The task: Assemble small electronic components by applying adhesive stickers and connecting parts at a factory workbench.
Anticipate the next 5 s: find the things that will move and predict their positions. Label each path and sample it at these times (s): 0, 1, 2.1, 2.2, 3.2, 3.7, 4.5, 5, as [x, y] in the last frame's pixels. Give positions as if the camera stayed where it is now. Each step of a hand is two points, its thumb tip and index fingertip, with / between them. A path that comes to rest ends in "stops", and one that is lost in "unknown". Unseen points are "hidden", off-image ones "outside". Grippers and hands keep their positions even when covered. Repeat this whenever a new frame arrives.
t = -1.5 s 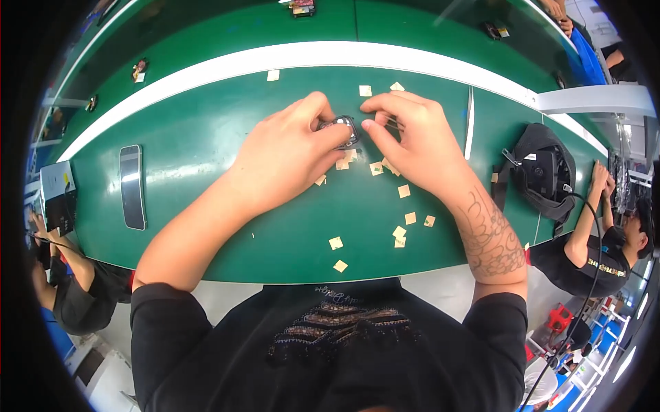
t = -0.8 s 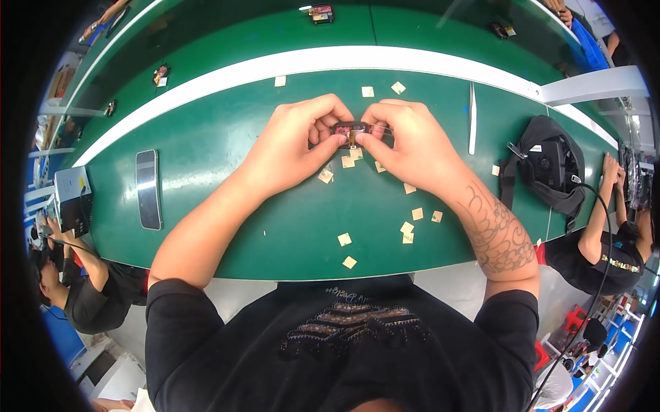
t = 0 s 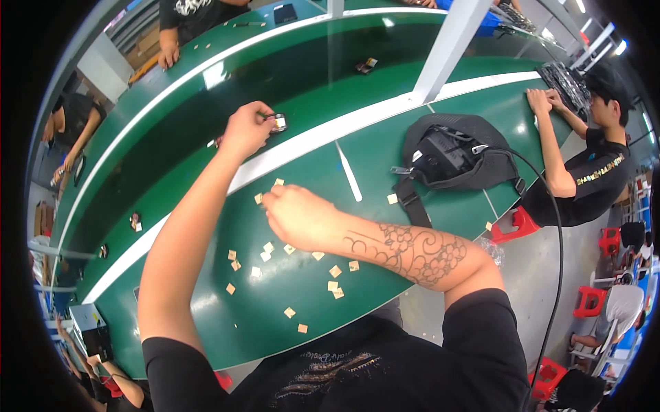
small black electronic module with battery: [276, 124] hidden [296, 128] stops
small black electronic module with battery: [366, 66] [331, 78] [254, 230] [256, 232] [260, 234] [261, 237] stops
metal tweezers: hidden hidden [272, 226] [273, 226] [283, 214] [283, 212] [282, 215] [287, 209]
tan square sticker backing: hidden hidden [260, 232] [262, 233] [269, 224] [266, 214] [263, 217] [267, 210]
left hand: [270, 124]/[269, 120] [321, 92]/[341, 62] [256, 246]/[247, 220] [258, 247]/[248, 220] [262, 250]/[252, 224] [262, 253]/[252, 227] [262, 253]/[250, 233] [262, 254]/[253, 236]
right hand: [273, 218]/[273, 209] [274, 223]/[260, 214] [282, 226]/[270, 222] [283, 227]/[271, 222] [280, 231]/[276, 219] [267, 229]/[269, 223] [269, 224]/[263, 219] [277, 226]/[262, 219]

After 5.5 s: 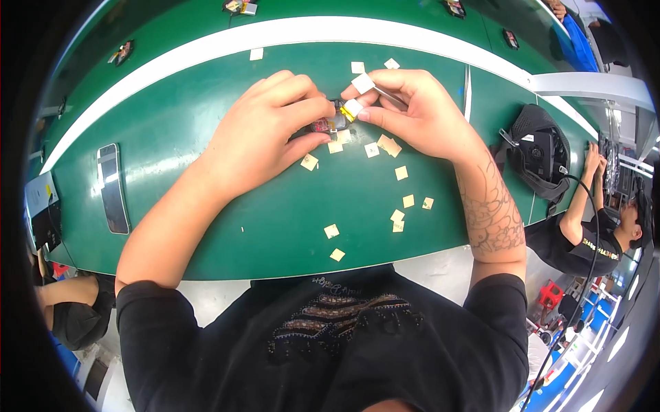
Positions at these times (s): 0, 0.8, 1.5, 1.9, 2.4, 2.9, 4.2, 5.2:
small black electronic module with battery: [331, 119] [326, 126] [322, 121] [319, 123] [315, 126] [322, 123] [329, 116] outside
metal tweezers: [390, 97] [372, 118] [378, 112] [381, 110] [376, 115] [372, 96] [364, 106] hidden
tan square sticker backing: [362, 83] [343, 115] [352, 101] [358, 99] [352, 111] [349, 81] [337, 99] hidden
left hand: [313, 140]/[327, 116] [318, 140]/[325, 117] [321, 138]/[323, 111] [325, 135]/[326, 105] [329, 134]/[328, 101] [324, 133]/[324, 94] [314, 116]/[321, 103] outside
right hand: [358, 114]/[351, 99] [350, 120]/[340, 104] [350, 124]/[346, 106] [353, 121]/[349, 104] [358, 119]/[345, 107] [349, 107]/[342, 99] [339, 119]/[336, 107] [312, 99]/[310, 92]

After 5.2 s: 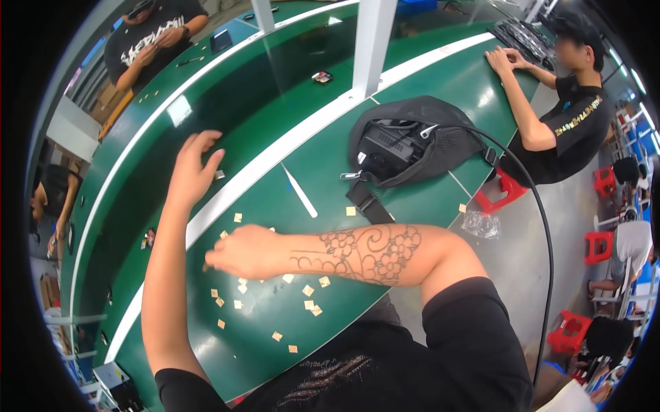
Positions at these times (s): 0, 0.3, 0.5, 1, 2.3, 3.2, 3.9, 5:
small black electronic module with battery: [322, 77] [322, 77] [328, 73] [239, 196] [238, 274] [239, 280] stops
left hand: [221, 152]/[219, 134] [321, 90]/[311, 62] [330, 83]/[328, 64] [257, 197]/[258, 184] [240, 288]/[228, 263] stops
right hand: [221, 269]/[221, 264] [229, 291]/[232, 286] [227, 284]/[224, 285] [240, 297]/[232, 289] [252, 267]/[246, 262] [255, 270]/[247, 265] [252, 269]/[246, 264] [260, 270]/[250, 264]

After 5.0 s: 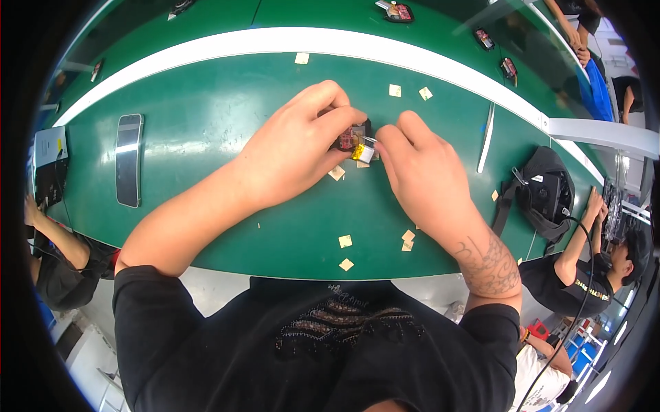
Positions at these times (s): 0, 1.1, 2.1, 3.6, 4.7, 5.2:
small black electronic module with battery: [353, 139] [349, 140] [351, 137] [347, 140] [364, 138] [404, 39]
metal tweezers: [374, 141] [407, 141] [400, 137] [391, 138] [461, 128] hidden
left hand: [341, 151]/[362, 119] [337, 154]/[350, 128] [335, 159]/[346, 142] [337, 157]/[342, 127] [345, 159]/[348, 146] [387, 50]/[398, 37]
right hand: [386, 157]/[388, 143] [378, 144]/[369, 132] [384, 141]/[375, 126] [363, 143]/[361, 126] [432, 119]/[432, 108] [457, 121]/[454, 110]

